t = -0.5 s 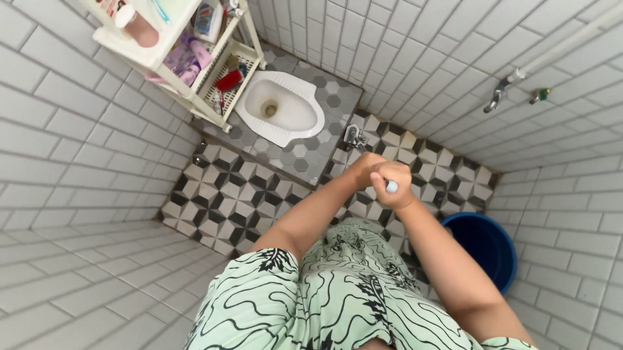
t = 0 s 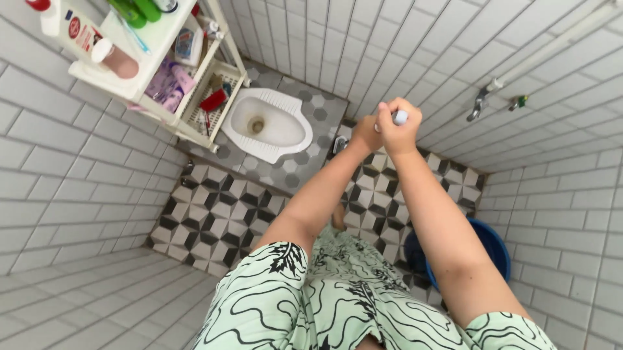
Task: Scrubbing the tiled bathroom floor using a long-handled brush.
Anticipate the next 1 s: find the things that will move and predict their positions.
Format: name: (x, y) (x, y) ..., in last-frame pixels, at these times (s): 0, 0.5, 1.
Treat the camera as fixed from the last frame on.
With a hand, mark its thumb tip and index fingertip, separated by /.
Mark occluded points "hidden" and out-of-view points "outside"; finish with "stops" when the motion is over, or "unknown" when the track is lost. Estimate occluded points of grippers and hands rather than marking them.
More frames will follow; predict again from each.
long-handled brush with white handle: (386, 123) (434, 2) outside
left hand: (389, 128)/(390, 128) (428, 27)/(422, 24) outside
right hand: (385, 101)/(388, 122) outside outside

